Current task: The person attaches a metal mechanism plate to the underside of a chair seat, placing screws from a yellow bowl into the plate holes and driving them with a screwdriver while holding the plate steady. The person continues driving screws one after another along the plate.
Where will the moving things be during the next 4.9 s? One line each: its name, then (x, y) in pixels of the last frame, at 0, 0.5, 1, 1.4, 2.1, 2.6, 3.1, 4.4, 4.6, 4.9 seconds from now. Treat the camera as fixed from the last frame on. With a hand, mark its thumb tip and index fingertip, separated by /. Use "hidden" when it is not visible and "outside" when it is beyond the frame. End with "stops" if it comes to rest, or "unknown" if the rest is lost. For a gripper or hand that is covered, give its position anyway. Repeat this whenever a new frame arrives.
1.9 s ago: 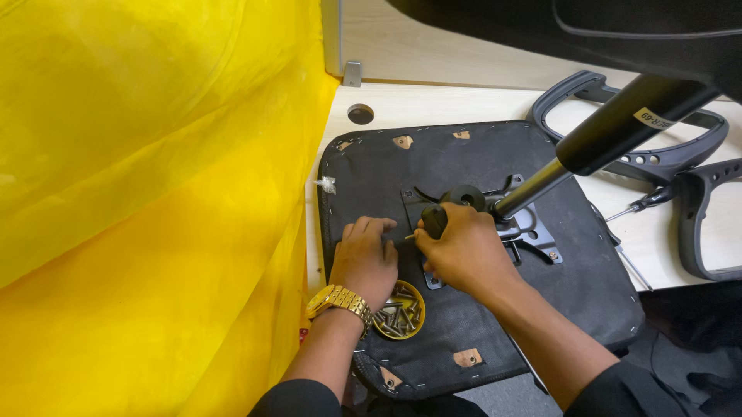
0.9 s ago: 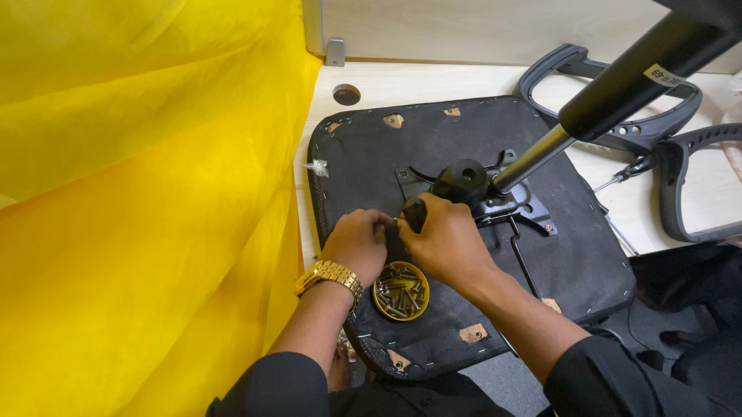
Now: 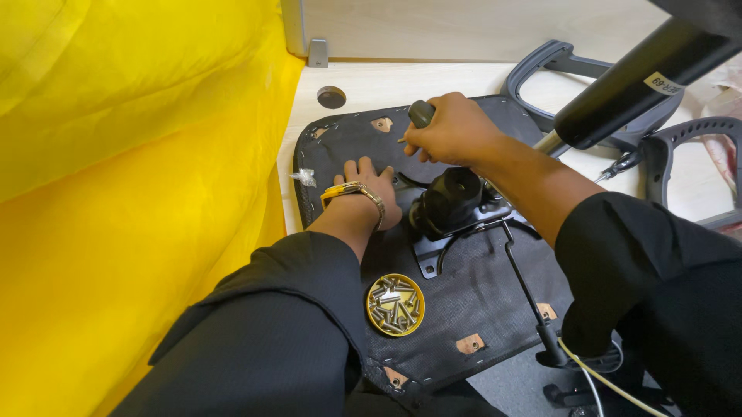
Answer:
black-handled screwdriver: (422, 115) (409, 142) (395, 129) (396, 141) (396, 145) (400, 149) (399, 148) stops
silver screw: (401, 140) (397, 171) (394, 164) (389, 174) hidden hidden hidden hidden hidden hidden
left hand: (386, 210)/(385, 175) (384, 214)/(385, 177) (377, 227)/(383, 183) (379, 225)/(384, 182) (389, 225)/(390, 177) stops
right hand: (407, 134)/(408, 140) (406, 168)/(403, 167) (391, 152)/(400, 162) (395, 167)/(396, 164) (389, 170)/(408, 171) (396, 169)/(399, 171) (386, 174)/(401, 164) (393, 180)/(404, 160) (395, 176)/(396, 161) (394, 170)/(406, 164)

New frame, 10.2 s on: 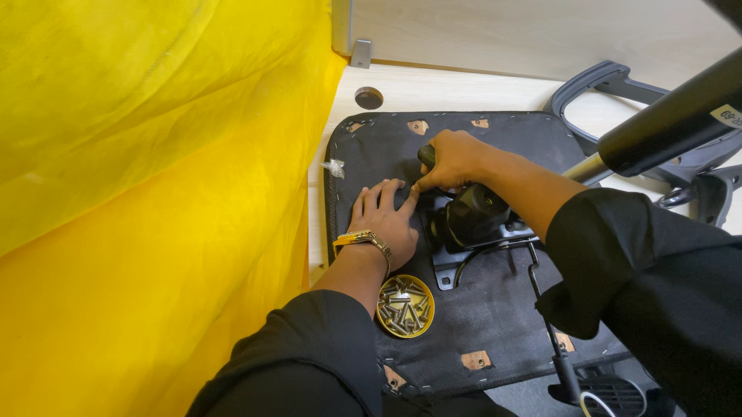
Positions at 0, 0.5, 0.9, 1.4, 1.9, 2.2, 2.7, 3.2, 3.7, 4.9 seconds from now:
right hand: (421, 188)/(435, 177) (422, 186)/(434, 181) (419, 182)/(439, 180) (422, 186)/(434, 179) (419, 183)/(442, 180) (420, 183)/(437, 181) (419, 180)/(432, 180) (419, 182)/(438, 182) (420, 188)/(430, 180) (423, 186)/(426, 164)

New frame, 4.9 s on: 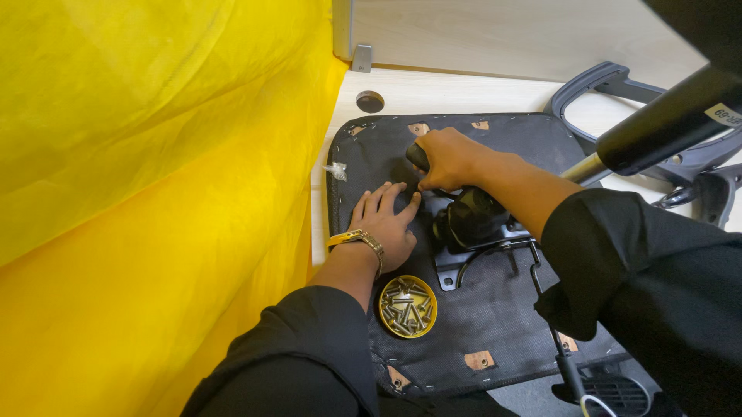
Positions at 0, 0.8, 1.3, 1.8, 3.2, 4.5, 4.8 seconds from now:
right hand: (422, 188)/(425, 167) (418, 187)/(426, 164) (420, 186)/(429, 166) (423, 191)/(433, 170) (421, 183)/(433, 165) (423, 181)/(438, 175) (423, 186)/(445, 175)

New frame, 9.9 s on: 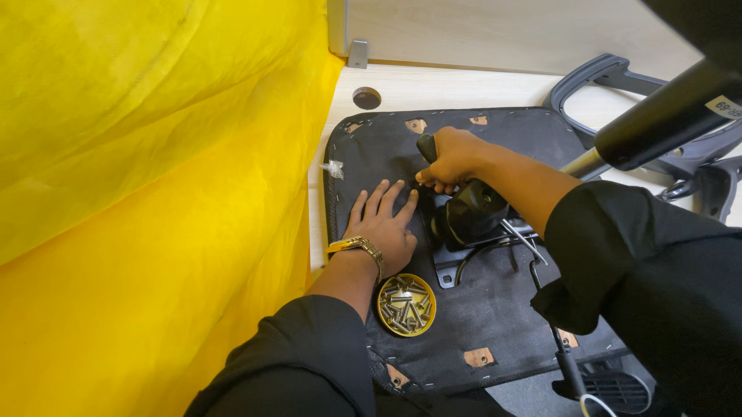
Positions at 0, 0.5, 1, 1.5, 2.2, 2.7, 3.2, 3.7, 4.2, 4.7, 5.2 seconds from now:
black-handled screwdriver: (428, 148) (434, 124) (429, 126) (452, 124) (457, 148) (532, 156) (516, 154) (523, 145) (519, 125) (515, 117) (519, 123)
left hand: (407, 236)/(412, 191) (404, 237)/(411, 192) (404, 237)/(409, 192) (418, 238)/(406, 193) (430, 240)/(426, 191) (426, 264)/(422, 197) (425, 264)/(422, 198) (424, 258)/(424, 195) (420, 251)/(420, 188) stops
right hand: (420, 179)/(435, 180) (420, 140)/(442, 109) (409, 138)/(412, 103) (418, 141)/(431, 93) (433, 173)/(457, 124) (542, 144)/(581, 103) (510, 145)/(565, 97) (507, 142)/(504, 140) (504, 117)/(498, 118) (499, 113)/(493, 113) (499, 120)/(494, 120)

